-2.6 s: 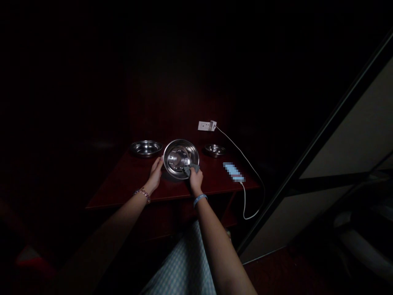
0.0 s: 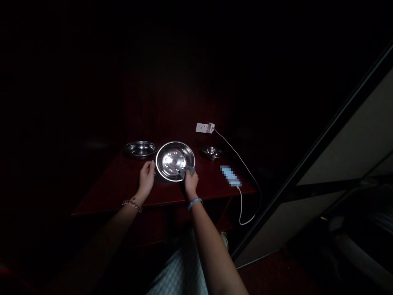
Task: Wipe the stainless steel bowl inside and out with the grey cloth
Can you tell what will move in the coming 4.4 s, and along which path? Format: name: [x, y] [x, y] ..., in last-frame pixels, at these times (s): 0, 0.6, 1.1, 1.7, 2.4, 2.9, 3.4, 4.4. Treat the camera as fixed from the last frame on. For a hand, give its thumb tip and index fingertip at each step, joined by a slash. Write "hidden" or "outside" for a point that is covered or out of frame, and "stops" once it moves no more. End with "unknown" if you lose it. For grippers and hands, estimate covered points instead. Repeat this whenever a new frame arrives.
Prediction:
grey cloth: [187, 171] [186, 171] [186, 171] [184, 173] [186, 173] [190, 171] [195, 170] [173, 173]
left hand: [156, 159]/[155, 167] [155, 162]/[153, 167] [153, 166]/[156, 170] [157, 164]/[151, 164] [166, 171]/[165, 164] [165, 170]/[165, 162] [162, 170]/[164, 162] [162, 164]/[166, 164]

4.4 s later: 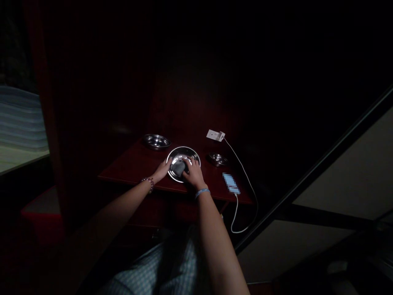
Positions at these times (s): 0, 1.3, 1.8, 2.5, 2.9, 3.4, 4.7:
grey cloth: [179, 167] [177, 169] [177, 162] [190, 159] [186, 172] [171, 171] [178, 161]
left hand: [171, 157]/[174, 158] [171, 155]/[175, 159] [174, 156]/[176, 158] [174, 157]/[177, 159] [172, 157]/[174, 159] [170, 156]/[171, 159] [161, 149]/[170, 151]
right hand: [184, 172]/[181, 159] [180, 174]/[177, 169] [177, 173]/[171, 161] [191, 168]/[187, 159] [182, 171]/[184, 170] [169, 175]/[171, 172] [177, 165]/[172, 158]

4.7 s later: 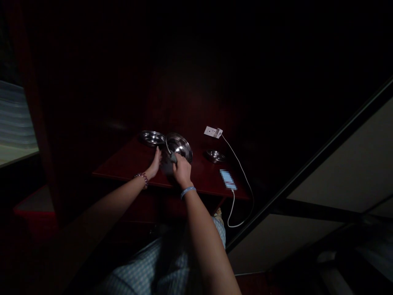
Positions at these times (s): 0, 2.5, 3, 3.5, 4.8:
large stainless steel bowl: [177, 153] [177, 166] stops
grey cloth: [175, 157] hidden [192, 159] [188, 157] [186, 157]
left hand: [158, 146]/[168, 148] [165, 153]/[164, 158] stops

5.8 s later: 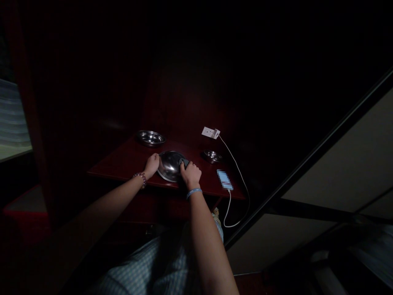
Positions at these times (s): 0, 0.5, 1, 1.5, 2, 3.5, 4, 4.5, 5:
grey cloth: [185, 163] [179, 163] [172, 161] [167, 156] [170, 155] [190, 163] [186, 160] [168, 159] [179, 159]
left hand: [158, 155]/[160, 159] [156, 154]/[158, 157] [155, 153]/[157, 156] [157, 154]/[158, 156] [163, 155]/[163, 157] [163, 156]/[163, 162] [161, 156]/[163, 161] [166, 157]/[165, 159] [162, 157]/[163, 161]
right hand: [182, 162]/[188, 166] [181, 159]/[182, 169] [171, 163]/[177, 155] [162, 168]/[159, 160] [158, 167]/[156, 156] [186, 161]/[191, 160] [177, 162]/[185, 155] [160, 170]/[160, 157] [170, 161]/[175, 153]

